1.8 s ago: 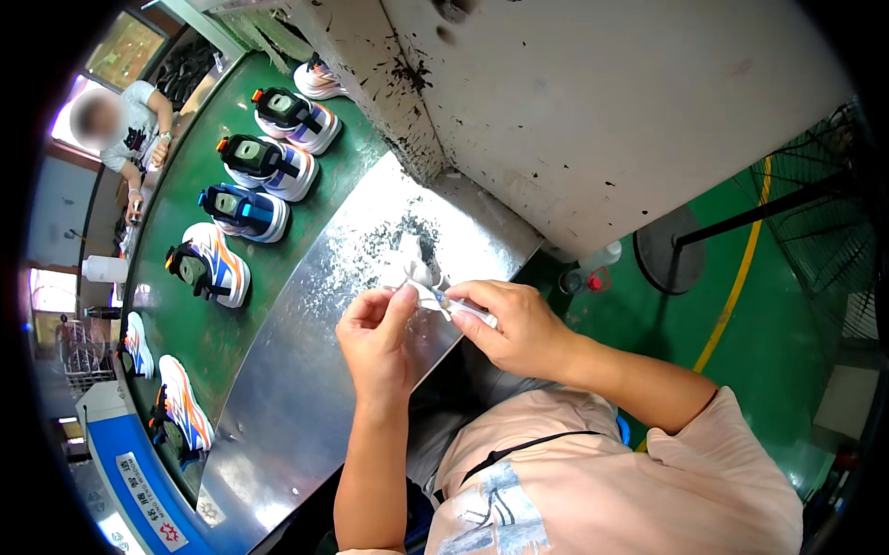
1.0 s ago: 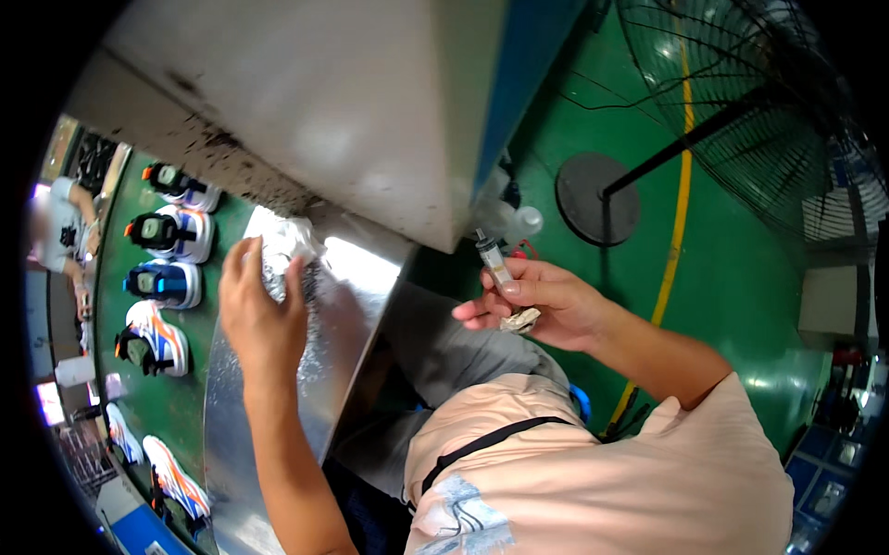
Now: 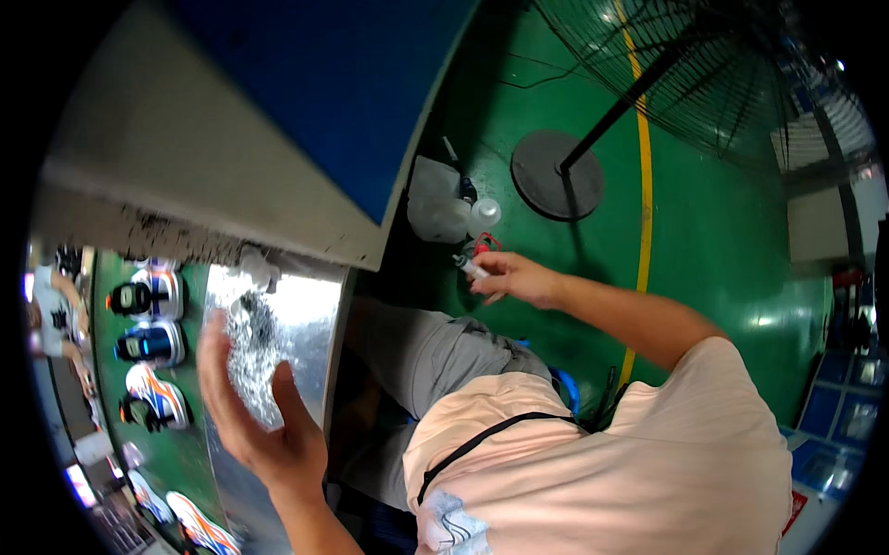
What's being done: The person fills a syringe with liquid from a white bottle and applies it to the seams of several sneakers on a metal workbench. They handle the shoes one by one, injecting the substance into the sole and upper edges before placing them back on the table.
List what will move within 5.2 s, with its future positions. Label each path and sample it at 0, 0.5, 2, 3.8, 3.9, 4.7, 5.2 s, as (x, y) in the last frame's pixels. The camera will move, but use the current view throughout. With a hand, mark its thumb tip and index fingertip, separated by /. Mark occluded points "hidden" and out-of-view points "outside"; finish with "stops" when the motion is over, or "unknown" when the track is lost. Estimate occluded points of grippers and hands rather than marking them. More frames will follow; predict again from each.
clear syringe with taped grips: (475, 271) (497, 226) outside (316, 499) (317, 504) (335, 526) (337, 531)
white plastic bottle: (483, 215) (484, 215) (379, 535) (260, 540) stops
left hand: (268, 367)/(224, 330) (316, 262)/(112, 267) (450, 531)/(280, 523) (345, 540)/(329, 533) (341, 532)/(334, 518) (325, 532)/(328, 514) (322, 535)/(324, 521)
right hand: (473, 288)/(465, 278) (490, 232)/(501, 222) outside (326, 501)/(306, 491) (327, 504)/(306, 495) (357, 542)/(372, 523) (367, 546)/(384, 529)

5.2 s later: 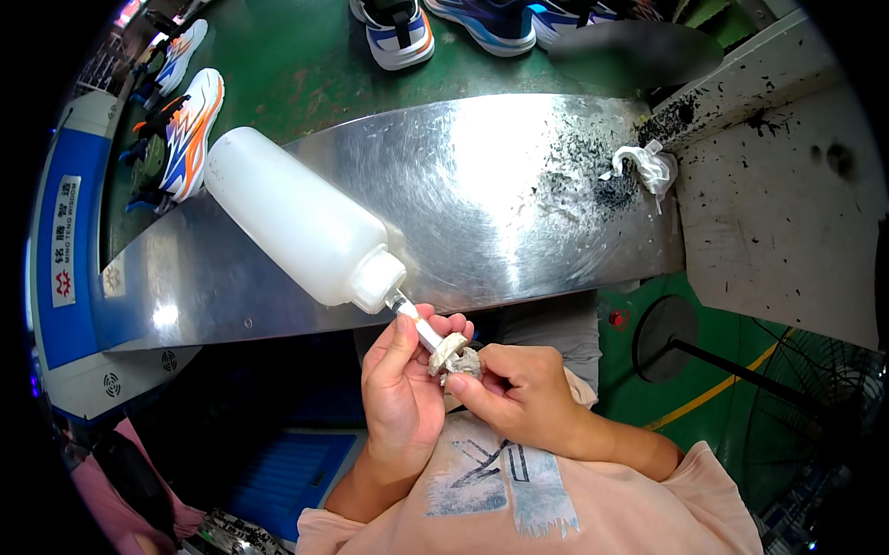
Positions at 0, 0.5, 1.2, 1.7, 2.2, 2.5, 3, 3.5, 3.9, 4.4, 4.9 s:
clear syringe with taped grips: (429, 334) (434, 344) (441, 354) (443, 354) (452, 339) (462, 310) (766, 379) (737, 389) (690, 356) (626, 337) (666, 314)
white plastic bottle: (303, 221) (303, 221) (303, 221) (303, 221) (303, 221) (302, 192) (651, 416) (719, 397) (677, 324) (622, 299) (628, 301)
left hand: (397, 316)/(427, 309) (395, 315)/(425, 311) (390, 318)/(420, 311) (390, 318)/(421, 310) (357, 344)/(361, 320) (316, 241)/(360, 195) (596, 429)/(699, 267) (736, 365)/(815, 298) (740, 260)/(802, 223) (785, 305)/(831, 242) (757, 265)/(809, 229)
right hand: (451, 385)/(486, 388) (462, 399)/(504, 403) (480, 419)/(523, 422) (491, 428)/(536, 432) (467, 381)/(447, 340) (449, 345)/(449, 334) (681, 477)/(769, 356) (722, 405)/(739, 383) (667, 333)/(681, 328) (613, 309)/(626, 305) (659, 312)/(669, 314)

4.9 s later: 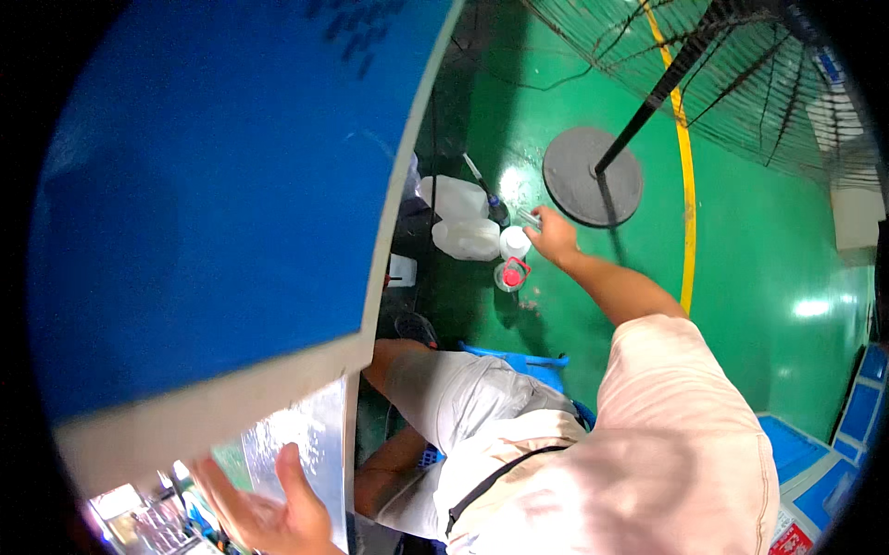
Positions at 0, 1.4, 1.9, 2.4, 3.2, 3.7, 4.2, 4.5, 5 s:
clear syringe with taped grips: (532, 221) (300, 375) (276, 394) (270, 406) (287, 396) (293, 403) (292, 390) (292, 394) (304, 386)
crumpled white cloth: hidden (277, 393) (276, 403) (278, 416) (272, 396) (280, 390) (284, 370) (272, 403) (251, 384)
left hand: (259, 444)/(192, 434) (254, 401)/(251, 390) (270, 408)/(267, 406) (273, 419)/(273, 411) (265, 420)/(264, 406) (262, 409)/(269, 413) (258, 395)/(279, 395) (250, 418)/(258, 404) (249, 393)/(250, 383)
right hand: (525, 233)/(535, 216) (284, 398)/(285, 379) (278, 409)/(273, 394) (271, 416)/(267, 403) (295, 409)/(299, 397) (301, 416)/(311, 403) (301, 400)/(300, 389) (296, 400)/(306, 385) (306, 408)/(321, 393)

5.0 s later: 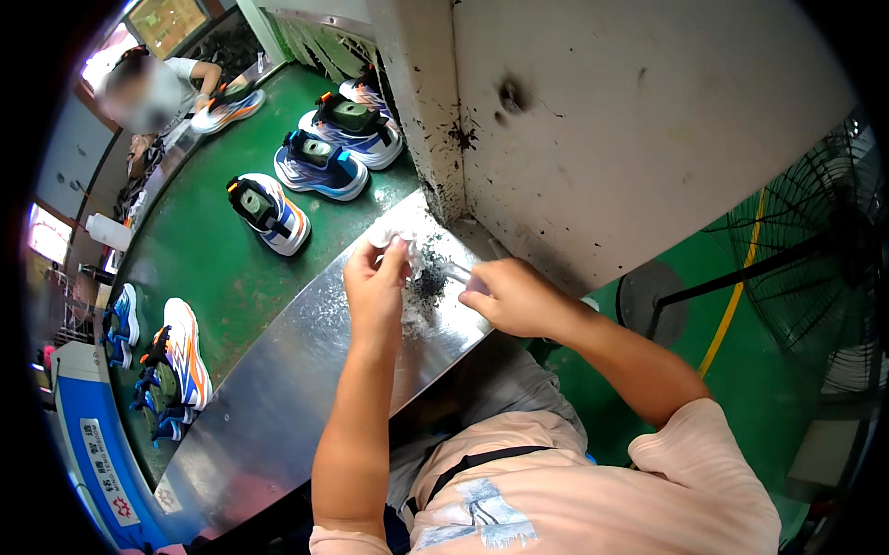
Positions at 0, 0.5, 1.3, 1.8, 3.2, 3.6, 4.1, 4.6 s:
clear syringe with taped grips: (469, 279) (463, 291) (340, 383) (331, 445) (275, 348) (257, 328) (258, 337) (277, 315)
crumpled white cloth: (393, 241) (456, 240) stops
white, orange and blue sneaker: (182, 354) (182, 354) (182, 354) (182, 354) (251, 404) (253, 397) (201, 428) (201, 428)
left hand: (412, 244)/(413, 238) (388, 302)/(394, 282) (252, 380)/(279, 365) (253, 400)/(287, 409) (302, 424)/(265, 411) (272, 380)/(263, 370) (265, 421)/(217, 410) (242, 456)/(203, 399)
right hand: (459, 296)/(473, 296) (435, 281)/(425, 299) (340, 402)/(332, 374) (332, 419)/(317, 433) (292, 365)/(255, 324) (272, 358)/(250, 322) (261, 361)/(251, 320) (277, 350)/(268, 311)

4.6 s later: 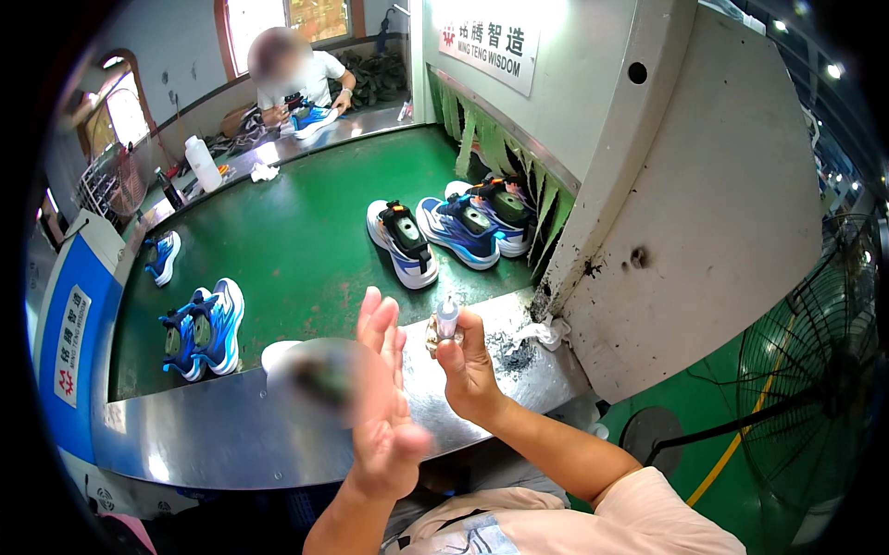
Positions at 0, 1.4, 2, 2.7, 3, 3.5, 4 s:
clear syringe with taped grips: (446, 323) (534, 371) (552, 400) (521, 414) (512, 404) (435, 385) (282, 401)
white, orange and blue sneaker: (320, 377) (347, 388) (360, 376) (361, 417) (360, 441) (367, 447) (372, 446)
left hand: (444, 403)/(401, 350) (374, 377)/(366, 379) (326, 397)/(330, 320) (361, 457)/(361, 417) (373, 476)/(374, 458) (391, 489)/(393, 476) (400, 493)/(399, 477)
right hand: (435, 349)/(434, 317) (547, 393)/(542, 365) (578, 386)/(545, 387) (539, 488)/(512, 401) (517, 465)/(510, 393) (510, 386)/(426, 363) (276, 314)/(270, 389)

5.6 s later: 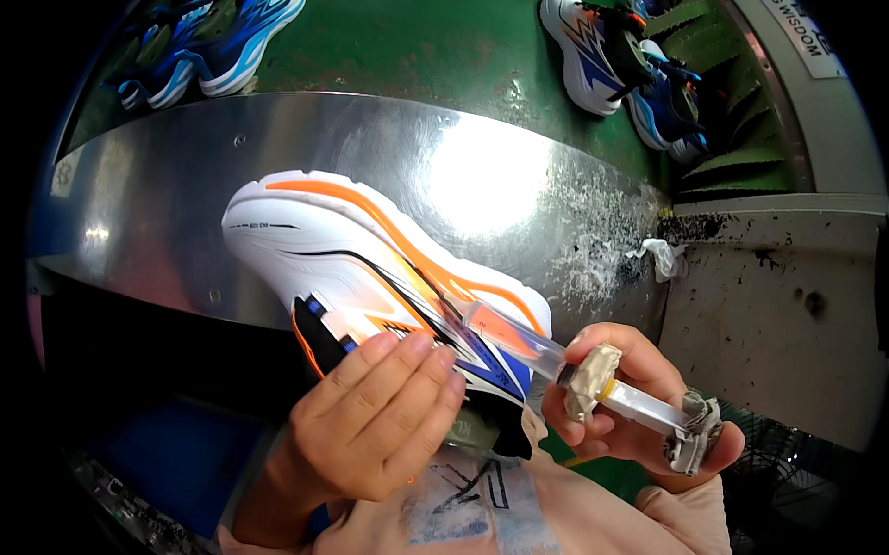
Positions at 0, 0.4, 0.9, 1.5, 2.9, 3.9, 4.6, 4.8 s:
clear syringe with taped grips: (583, 377) (623, 385) (619, 368) (637, 351) (599, 259) (646, 390) (663, 399) (664, 396)
white, orange and blue sneaker: (389, 291) (413, 302) (455, 300) (542, 279) (482, 309) (413, 348) (437, 332) (448, 316)
left hand: (430, 402)/(444, 386) (438, 390)/(438, 362) (479, 387)/(448, 308) (509, 307)/(560, 212) (472, 375)/(535, 326) (381, 418)/(382, 426) (390, 389)/(381, 366) (393, 368)/(402, 332)
right hand: (765, 411)/(530, 355) (750, 411)/(594, 366) (724, 388)/(592, 346) (698, 378)/(591, 322) (681, 262)/(600, 247) (814, 386)/(601, 370) (750, 428)/(640, 377) (754, 441)/(641, 372)

